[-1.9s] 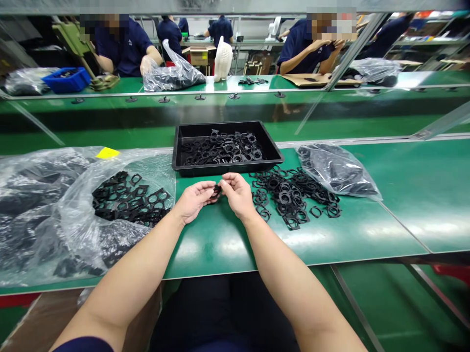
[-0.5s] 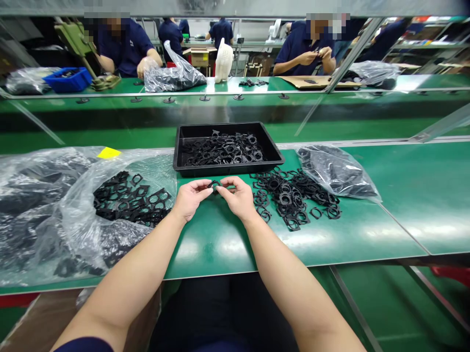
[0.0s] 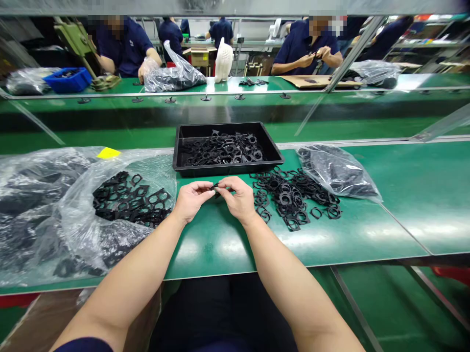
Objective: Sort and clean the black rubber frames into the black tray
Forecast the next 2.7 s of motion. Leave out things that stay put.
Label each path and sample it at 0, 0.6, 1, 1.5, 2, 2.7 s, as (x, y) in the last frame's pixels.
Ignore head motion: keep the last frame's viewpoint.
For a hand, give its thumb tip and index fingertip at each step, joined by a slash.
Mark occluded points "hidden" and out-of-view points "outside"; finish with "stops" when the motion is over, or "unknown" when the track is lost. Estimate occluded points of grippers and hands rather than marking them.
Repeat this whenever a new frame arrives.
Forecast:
left hand: (215, 193)/(212, 184) (217, 193)/(213, 182) (216, 193)/(213, 188) (216, 198)/(218, 193) (213, 192)/(213, 188) (208, 185)/(202, 180)
right hand: (219, 187)/(219, 188) (222, 184)/(221, 179) (216, 189)/(215, 189) (217, 189)/(220, 190) (217, 187)/(220, 188) (217, 193)/(218, 192)

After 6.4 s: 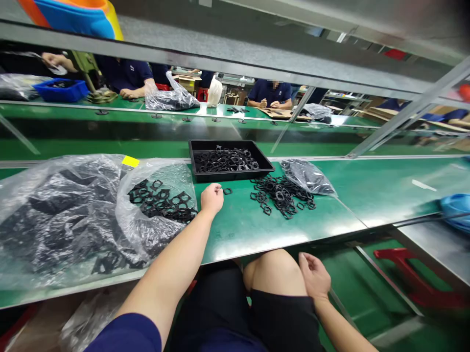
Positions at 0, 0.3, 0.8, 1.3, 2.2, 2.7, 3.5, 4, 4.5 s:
black rubber frame: (226, 192) (227, 191) (229, 189) (231, 188) (230, 188) (228, 185) stops
left hand: (221, 190)/(222, 187) (221, 190)/(221, 187) (221, 190)/(215, 187) (195, 191)/(192, 188) (228, 184)/(223, 178) (230, 190)/(224, 180) (235, 191)/(232, 183) (235, 191)/(233, 181) (231, 183)/(225, 182)

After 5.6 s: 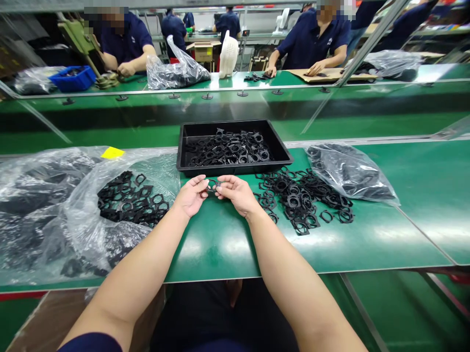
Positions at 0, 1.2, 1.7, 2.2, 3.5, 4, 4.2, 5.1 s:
left hand: (210, 182)/(205, 177) (215, 184)/(217, 185) (216, 184)/(217, 184) (218, 188)/(218, 187) (213, 181)/(215, 180) (219, 189)/(217, 179) (219, 189)/(217, 180) (217, 190)/(220, 184)
right hand: (216, 188)/(218, 180) (219, 186)/(218, 186) (220, 185)/(220, 185) (224, 180)/(226, 179) (220, 184)/(219, 181) stops

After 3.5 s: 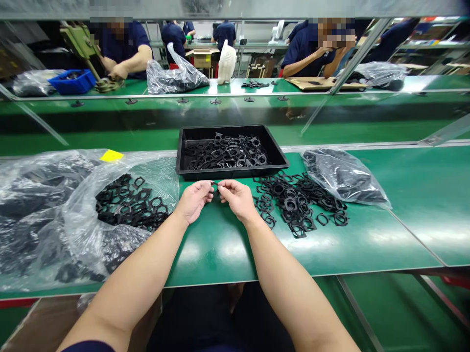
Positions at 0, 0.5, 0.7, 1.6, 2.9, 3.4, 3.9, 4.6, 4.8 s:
left hand: (212, 184)/(213, 183) (217, 192)/(215, 183) (218, 192)/(216, 183) (216, 193)/(218, 187) (217, 193)/(219, 187) (216, 191)/(219, 187) (208, 185)/(207, 177) (211, 189)/(208, 177) (211, 192)/(208, 179)

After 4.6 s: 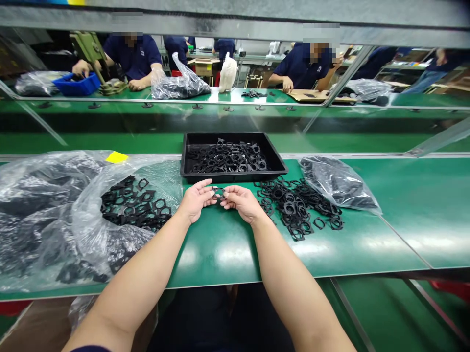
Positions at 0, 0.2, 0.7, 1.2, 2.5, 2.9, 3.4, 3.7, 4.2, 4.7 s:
black rubber frame: hidden hidden hidden hidden (252, 205) (226, 190) (221, 197) (221, 196) stops
left hand: (215, 192)/(212, 181) (215, 195)/(211, 183) (212, 196)/(211, 186) (214, 195)/(213, 186) (217, 195)/(215, 190) (217, 194)/(216, 190) (218, 195)/(216, 191) stops
right hand: (223, 193)/(224, 193) (221, 196)/(222, 194) (218, 197)/(220, 194) (219, 197)/(222, 193) (250, 204)/(250, 200) (228, 187)/(229, 186) (222, 191)/(224, 190) stops

